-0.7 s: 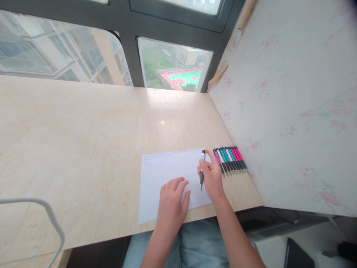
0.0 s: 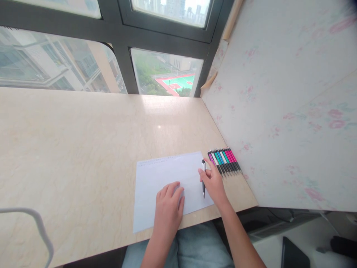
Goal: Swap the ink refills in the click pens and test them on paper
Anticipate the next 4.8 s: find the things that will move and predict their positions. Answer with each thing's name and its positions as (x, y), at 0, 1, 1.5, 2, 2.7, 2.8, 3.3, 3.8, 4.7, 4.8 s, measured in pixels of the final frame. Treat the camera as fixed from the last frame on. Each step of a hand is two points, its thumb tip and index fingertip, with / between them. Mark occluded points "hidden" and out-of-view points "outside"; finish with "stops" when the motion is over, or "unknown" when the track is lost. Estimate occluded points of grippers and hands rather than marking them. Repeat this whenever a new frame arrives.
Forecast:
white click pen: (204, 178) (209, 163) (209, 161) (209, 162) stops
left hand: (180, 197)/(184, 192) (176, 196)/(181, 193) (177, 197)/(182, 192) (176, 198)/(182, 193) (177, 198)/(182, 194) (177, 199)/(182, 195) (179, 199)/(183, 195) (180, 198)/(183, 194) (155, 201)/(156, 195) (155, 201)/(157, 195)
right hand: (200, 170)/(204, 160) (210, 166)/(211, 169) (211, 165)/(214, 167) (212, 164)/(214, 167) (206, 171)/(208, 175) (200, 177)/(201, 181) (190, 188)/(189, 191) (190, 187)/(188, 190) (198, 190)/(194, 190) (198, 190)/(194, 190)

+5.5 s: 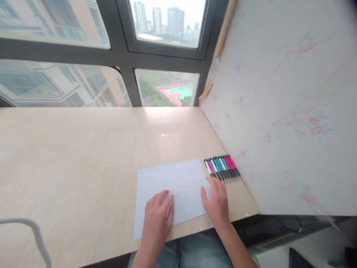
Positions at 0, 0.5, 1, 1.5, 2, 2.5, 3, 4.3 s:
bunch of colored click pens: (223, 167) (219, 164) (219, 164) (217, 164) (215, 161) (206, 174) (154, 192) (110, 185)
blue click pen: hidden hidden hidden hidden hidden hidden (146, 188) (113, 182)
left hand: (171, 205)/(173, 199) (171, 206)/(175, 199) (170, 206)/(175, 199) (169, 207)/(174, 200) (169, 207)/(175, 200) (174, 207)/(176, 193) (152, 190)/(157, 183) (113, 186)/(117, 174)
right hand: (204, 188)/(206, 180) (212, 171)/(227, 159) (214, 170)/(229, 161) (211, 170)/(227, 159) (217, 167)/(218, 161) (200, 173)/(203, 175) (155, 188)/(155, 186) (122, 181)/(124, 177)

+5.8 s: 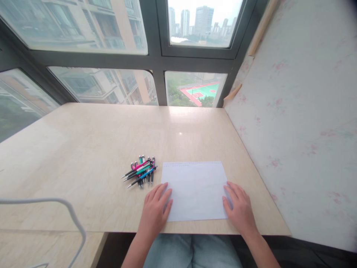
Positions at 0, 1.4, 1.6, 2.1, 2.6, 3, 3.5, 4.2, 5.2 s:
blue click pen: (144, 176) (149, 173) (146, 171) (166, 185) (168, 190) (169, 189) (176, 189) (180, 193) (175, 188)
left hand: (168, 200)/(171, 191) (145, 177)/(148, 173) (145, 176)/(147, 170) (166, 183)/(168, 177) (167, 187)/(162, 174) (170, 187)/(164, 174) (175, 188)/(166, 174) (180, 191)/(170, 178) (177, 186)/(174, 182)
right hand: (225, 197)/(223, 188) (228, 194)/(227, 184) (229, 193)/(228, 183) (234, 191)/(232, 184) (234, 191)/(232, 185) (241, 191)/(239, 185) (193, 203)/(188, 199) (193, 208)/(185, 206) (194, 199)/(188, 203)

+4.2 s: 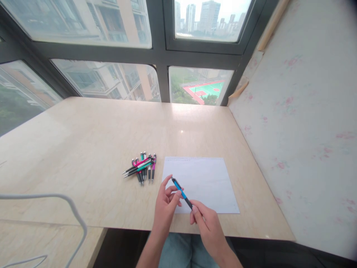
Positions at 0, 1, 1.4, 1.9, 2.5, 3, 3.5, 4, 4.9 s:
blue click pen: (181, 192) (176, 187) (193, 191) (198, 192) (192, 192) stops
left hand: (181, 190)/(171, 176) (178, 185)/(175, 181) (189, 191)/(189, 191) (192, 191)/(194, 192) (190, 191)/(192, 190) stops
right hand: (194, 208)/(186, 206) (195, 199)/(189, 203) (215, 187)/(210, 188) (220, 188)/(211, 191) (215, 191)/(206, 187) (211, 196)/(208, 187) (208, 196)/(207, 189) (210, 191)/(207, 201) (209, 193)/(206, 192)

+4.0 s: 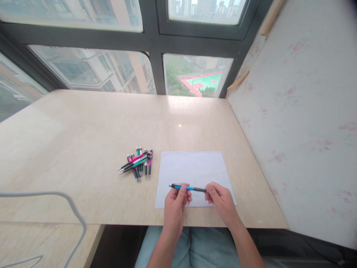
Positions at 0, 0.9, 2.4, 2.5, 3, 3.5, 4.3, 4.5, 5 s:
blue click pen: (187, 188) (187, 187) (178, 185) (178, 185) (176, 184) (176, 184) (175, 183) (175, 182) (178, 183)
black pen grip section: hidden hidden (216, 185) (216, 182) (210, 165) stops
left hand: (185, 186)/(187, 186) (186, 185)/(188, 185) (179, 184)/(181, 184) (177, 184)/(180, 184) (176, 184)/(179, 184) (176, 183)/(180, 183) (176, 182)/(180, 182) (176, 180)/(180, 180) (181, 181)/(182, 181)
right hand: (207, 186)/(205, 195) (206, 188)/(203, 186) (224, 186)/(223, 184) (225, 185)/(224, 182) (215, 169)/(214, 169) (215, 167)/(215, 166) (214, 167)/(215, 165) (215, 170)/(213, 168) (201, 186)/(198, 189)

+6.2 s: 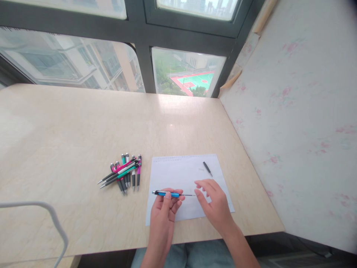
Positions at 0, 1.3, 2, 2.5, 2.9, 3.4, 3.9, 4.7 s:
blue click pen: (167, 194) (166, 196) (172, 198) (169, 197) (169, 198) (169, 197) (168, 198) (178, 190)
thin ink refill: (187, 195) (192, 171) stops
small white click mechanism piece: hidden hidden hidden (194, 182) (186, 177) (188, 173) stops
left hand: (172, 193)/(172, 192) (170, 195)/(174, 194) (176, 197)/(178, 195) (173, 196)/(176, 193) (172, 196)/(176, 193) (172, 196)/(176, 193) (171, 197)/(175, 194) (180, 194)/(179, 186)
right hand: (199, 190)/(195, 185) (200, 191)/(192, 188) (198, 194)/(194, 186) (198, 180)/(195, 184) (188, 175)/(190, 179) (190, 174)/(189, 173) (193, 176)/(190, 173) (186, 199)/(182, 199)

